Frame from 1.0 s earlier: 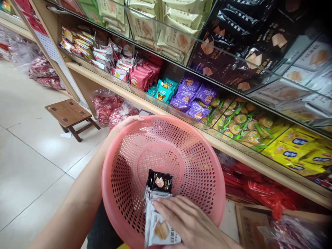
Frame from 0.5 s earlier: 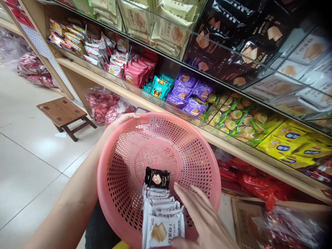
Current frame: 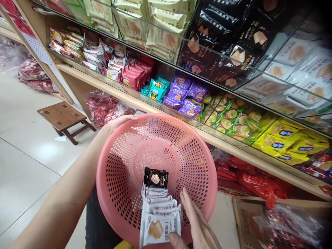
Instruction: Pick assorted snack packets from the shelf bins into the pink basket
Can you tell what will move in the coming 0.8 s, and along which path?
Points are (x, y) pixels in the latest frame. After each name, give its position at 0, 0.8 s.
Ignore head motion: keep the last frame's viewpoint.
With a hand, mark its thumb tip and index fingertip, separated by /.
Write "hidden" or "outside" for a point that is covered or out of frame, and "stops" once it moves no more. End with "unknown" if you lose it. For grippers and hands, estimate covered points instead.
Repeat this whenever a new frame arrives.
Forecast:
left hand: (140, 117)/(143, 123) (137, 122)/(133, 120)
right hand: (173, 234)/(188, 191) (165, 243)/(183, 194)

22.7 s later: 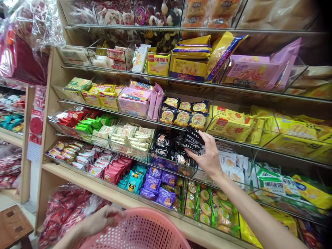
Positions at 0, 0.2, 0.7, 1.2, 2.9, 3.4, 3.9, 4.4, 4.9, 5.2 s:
pink plastic basket: (136, 235) (137, 238) outside outside outside outside stops
bunch of black snack packets: (193, 141) (195, 144) (198, 151) (195, 148) (197, 159) (199, 158) (204, 159) (202, 161) stops
left hand: (119, 225)/(125, 220) (116, 230)/(124, 219) (118, 232)/(122, 221) outside/(128, 238) outside (151, 186)/(146, 193) (170, 143)/(165, 136) (166, 141)/(167, 135) (164, 141)/(167, 138) (162, 146)/(165, 141)

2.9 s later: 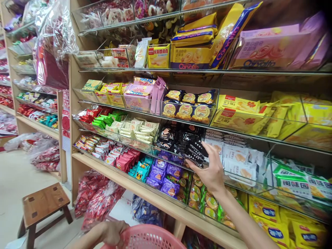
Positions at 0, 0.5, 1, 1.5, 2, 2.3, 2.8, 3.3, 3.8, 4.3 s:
bunch of black snack packets: (196, 152) (199, 151) (204, 152) (202, 154) (201, 155) (201, 154) (199, 152) (199, 152) (189, 144) (179, 137)
left hand: outside (151, 175)/(147, 180) (173, 137)/(168, 129) (168, 134)/(170, 128) (166, 135)/(170, 132) (166, 139)/(169, 134) (166, 137)/(171, 133) (167, 134)/(172, 132) (165, 138)/(169, 137) (169, 133)/(166, 139)
right hand: (189, 160)/(203, 142) (190, 158)/(205, 140) (197, 160)/(211, 143) (196, 162)/(209, 145) (194, 163)/(207, 146) (194, 162)/(206, 144) (192, 161)/(204, 142) (192, 160)/(204, 142) (185, 153)/(195, 134) (175, 145)/(183, 129)

